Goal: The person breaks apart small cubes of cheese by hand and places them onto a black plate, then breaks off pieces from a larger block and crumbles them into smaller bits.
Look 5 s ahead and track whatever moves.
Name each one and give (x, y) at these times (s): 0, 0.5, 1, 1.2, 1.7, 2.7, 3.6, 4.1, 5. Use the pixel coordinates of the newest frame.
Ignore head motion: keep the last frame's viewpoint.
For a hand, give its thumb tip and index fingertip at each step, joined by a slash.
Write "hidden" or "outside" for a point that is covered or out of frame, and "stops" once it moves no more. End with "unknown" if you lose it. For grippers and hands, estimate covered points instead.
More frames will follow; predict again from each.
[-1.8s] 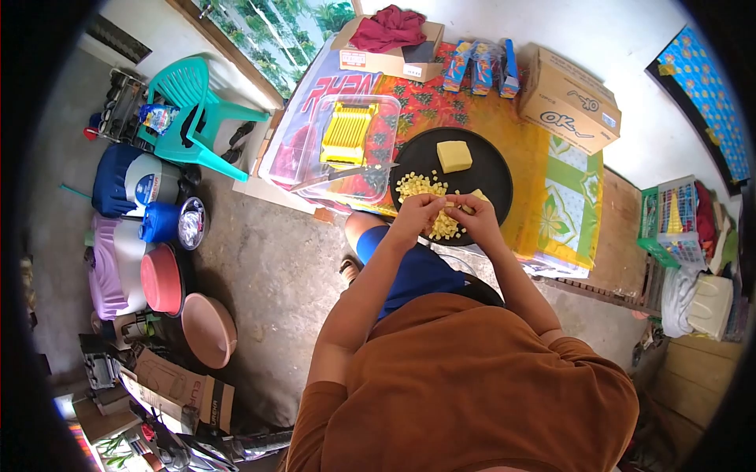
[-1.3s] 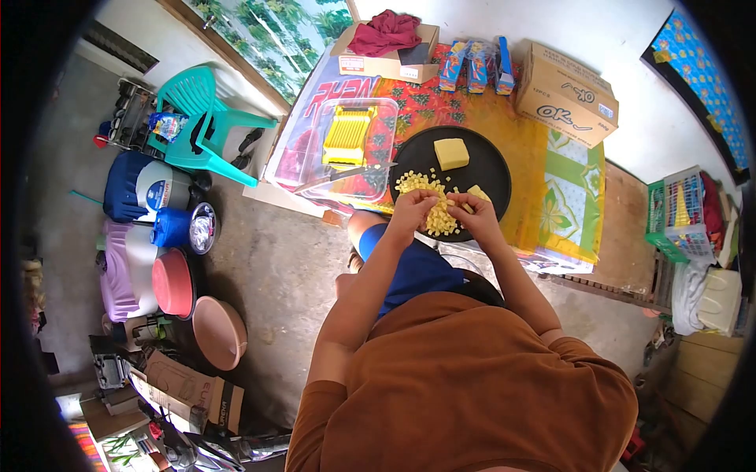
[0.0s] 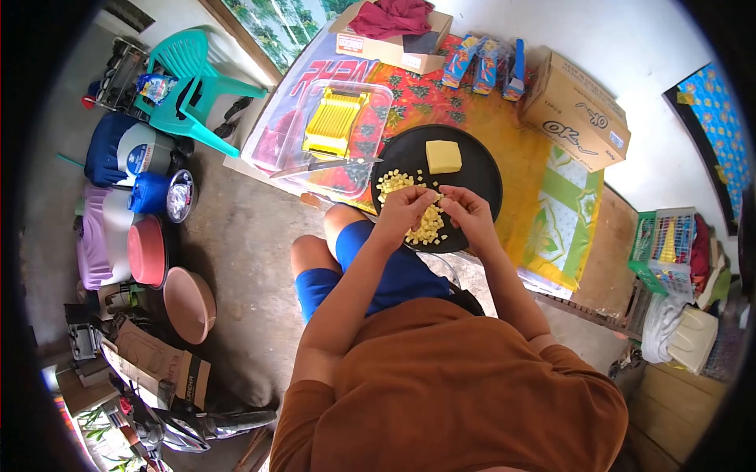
small clump of diced cheese: (438, 197) (444, 195) (456, 198) (454, 197) (439, 195) (425, 203) stops
left hand: (432, 192)/(436, 199) (438, 193)/(443, 198) (422, 196)/(419, 191) (420, 200)/(415, 193) (378, 169)/(415, 173) (407, 181)/(426, 168) (424, 199)/(437, 203) (418, 194)/(431, 200) (420, 197)/(431, 207)
right hand: (444, 203)/(440, 193) (450, 197)/(443, 192) (461, 192)/(454, 192) (459, 195)/(453, 194) (443, 196)/(439, 192) (430, 209)/(430, 196) stops

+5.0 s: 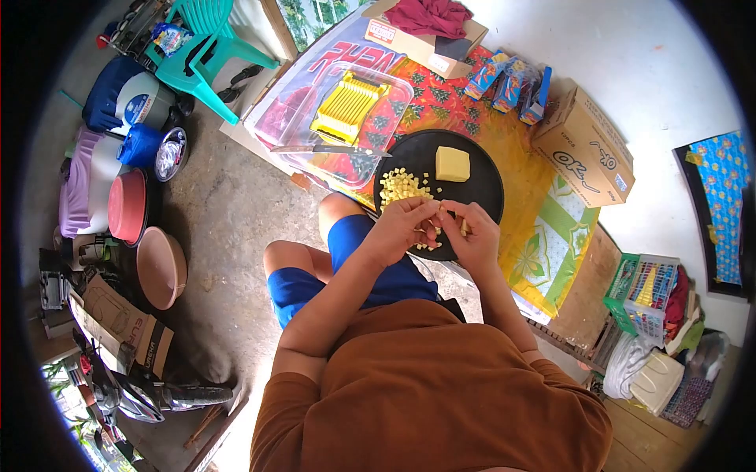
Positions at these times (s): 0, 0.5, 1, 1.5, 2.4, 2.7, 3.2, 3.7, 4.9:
small clump of diced cheese: (441, 206) (442, 210) (445, 219) (444, 218) (446, 216) (459, 212) hidden hidden hidden
left hand: (431, 202)/(440, 214) (430, 207)/(441, 218) (434, 217)/(443, 227) (433, 211)/(441, 225) (429, 210)/(440, 223) (403, 197)/(407, 201) (389, 198)/(400, 198) (403, 200)/(412, 206) (426, 216)/(431, 215)
right hand: (444, 216)/(448, 205) (447, 217)/(449, 206) (443, 228)/(443, 213) (447, 223)/(443, 212) (446, 222)/(448, 211) (441, 211)/(446, 203) (439, 199)/(442, 194) (439, 213)/(432, 198) (438, 221)/(434, 207)

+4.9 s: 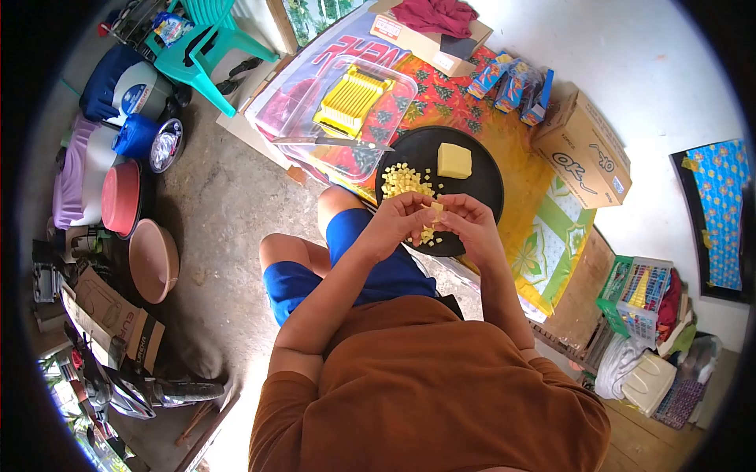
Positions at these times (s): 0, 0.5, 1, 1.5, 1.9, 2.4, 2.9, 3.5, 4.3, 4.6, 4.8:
flat piece of scored cheese: (436, 209) (430, 210) (431, 223) (434, 213) (437, 201) (437, 183) (430, 174) (429, 173) (441, 180) stops
left hand: (432, 210)/(436, 209) (422, 198)/(429, 199) (430, 210)/(432, 218) (429, 207)/(427, 219) (432, 197)/(433, 206) (431, 179)/(428, 182) (419, 173)/(421, 171) (430, 180)/(422, 181) (437, 182)/(436, 179) (434, 179)/(437, 180) (426, 173)/(428, 176)
right hand: (444, 215)/(440, 202) (459, 198)/(444, 195) (439, 218)/(435, 221) (445, 215)/(440, 210) (447, 203)/(442, 198) (443, 185)/(439, 181) (439, 172)/(432, 177) (438, 170)/(428, 175) (449, 179)/(438, 174) (451, 181)/(439, 174) (447, 177)/(438, 170)

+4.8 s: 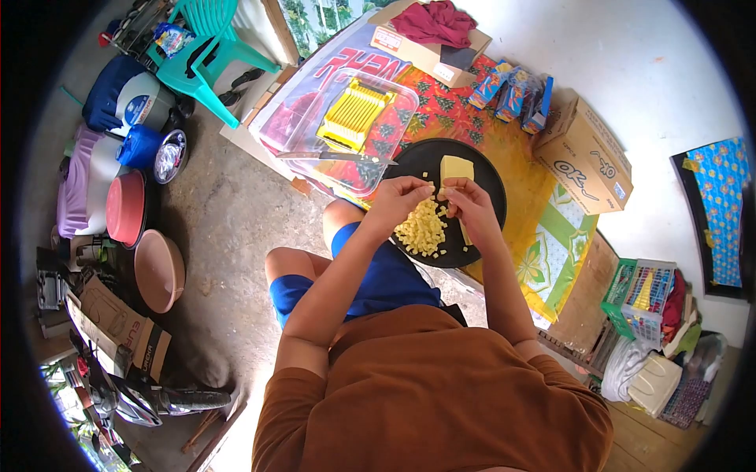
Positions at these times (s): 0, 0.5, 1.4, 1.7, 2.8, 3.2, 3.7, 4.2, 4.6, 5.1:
flat piece of scored cheese: (443, 195) (444, 200) (447, 210) (443, 211) (444, 215) (443, 216) (438, 211) (436, 209) stops
left hand: (430, 189)/(432, 191) (407, 197)/(409, 201) (432, 209)/(433, 206) (439, 216)/(440, 209) (437, 223)/(440, 216) (438, 222)/(440, 217) (427, 215)/(419, 211) (425, 214)/(420, 211) (432, 210)/(428, 207) (428, 208)/(427, 205)
right hand: (450, 191)/(441, 184) (441, 186)/(435, 179) (453, 215)/(453, 199) (452, 218)/(455, 203) (453, 222)/(451, 210) (455, 223)/(451, 213) (447, 213)/(442, 205) (442, 212)/(437, 206) (443, 215)/(442, 201) (447, 210)/(442, 198)

